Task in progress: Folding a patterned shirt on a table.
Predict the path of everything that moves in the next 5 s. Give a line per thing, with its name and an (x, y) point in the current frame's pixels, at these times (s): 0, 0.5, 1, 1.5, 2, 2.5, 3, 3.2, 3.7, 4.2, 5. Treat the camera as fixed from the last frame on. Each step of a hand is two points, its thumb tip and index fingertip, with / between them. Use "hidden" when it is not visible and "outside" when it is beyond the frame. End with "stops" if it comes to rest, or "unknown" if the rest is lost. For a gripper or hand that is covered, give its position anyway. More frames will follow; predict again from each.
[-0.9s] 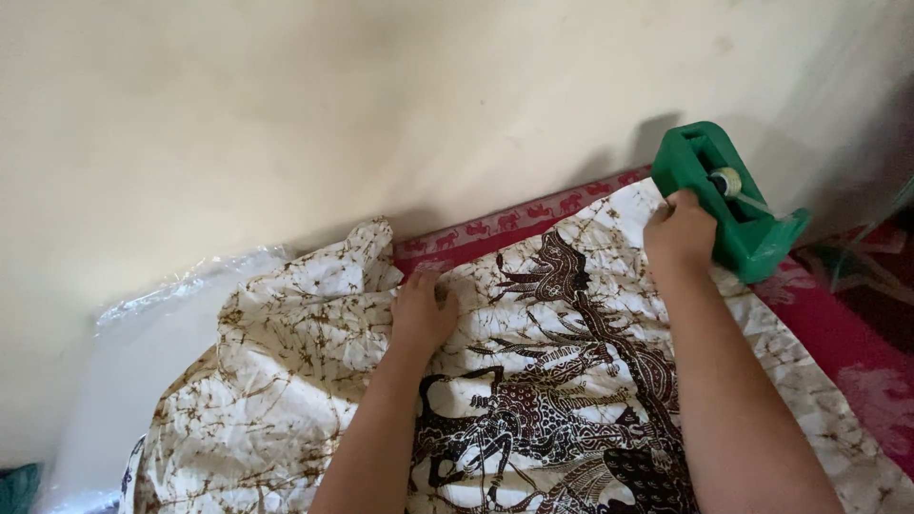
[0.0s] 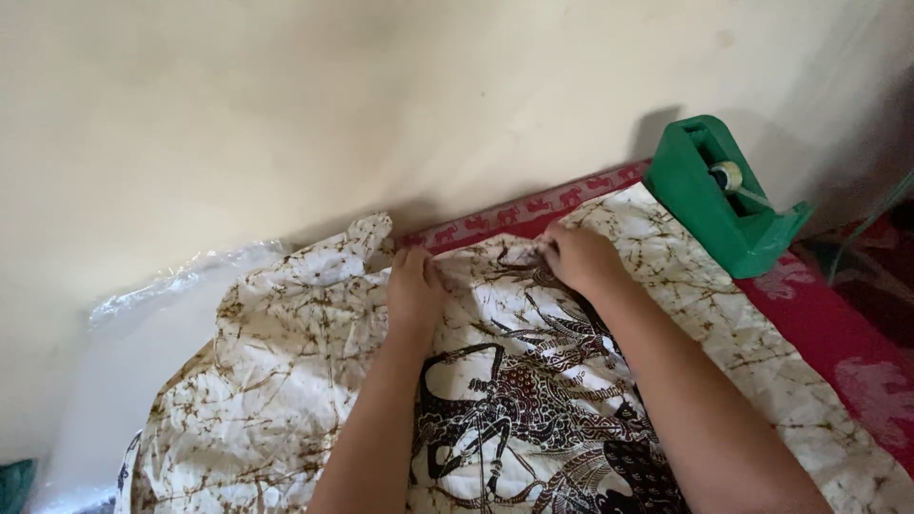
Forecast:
left hand: (424, 264)/(430, 261) (381, 292)/(380, 261) (401, 278)/(384, 263) (427, 340)/(403, 305) (428, 348)/(403, 296) (430, 345)/(402, 290) (433, 347)/(401, 292) (424, 351)/(402, 288) (423, 351)/(403, 290) (426, 351)/(401, 288) (433, 346)/(403, 295)
right hand: (546, 252)/(548, 240) (548, 258)/(550, 227) (542, 251)/(546, 216) (494, 359)/(518, 262) (496, 326)/(517, 253) (596, 219)/(597, 203) (604, 210)/(601, 199) (596, 213)/(606, 197) (615, 198)/(623, 192) (633, 197)/(642, 177) (563, 243)/(561, 223)

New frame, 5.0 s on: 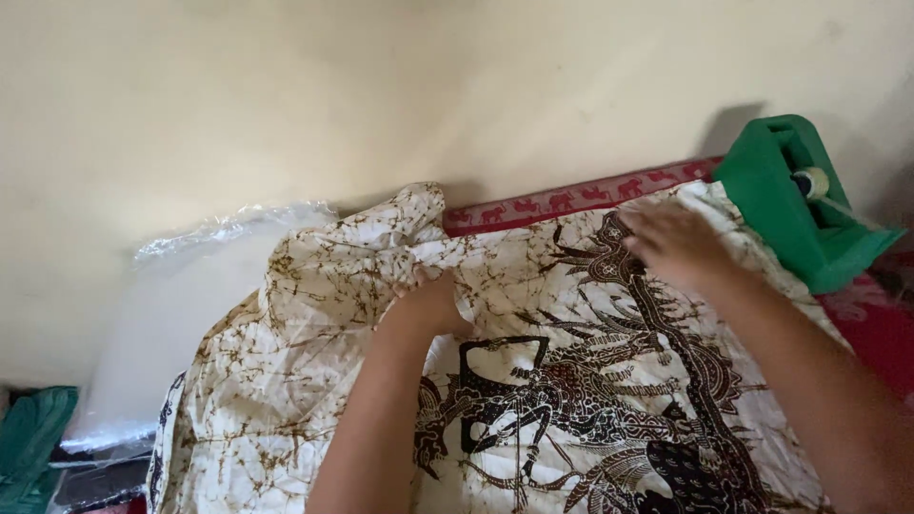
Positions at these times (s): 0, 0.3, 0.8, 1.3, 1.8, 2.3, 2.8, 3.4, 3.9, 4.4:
left hand: (473, 329)/(446, 274) (479, 332)/(447, 270) (475, 331)/(446, 271) (481, 326)/(448, 269) (574, 449)/(577, 374) (321, 428)/(313, 375) (445, 429)/(444, 375) outside/(237, 513) unknown
right hand: (623, 239)/(622, 218) (654, 224)/(656, 203) (511, 366)/(507, 343) (617, 265)/(617, 233) (618, 272)/(619, 235) (620, 271)/(621, 237) (497, 444)/(473, 389) (817, 458)/(795, 406) outside outside

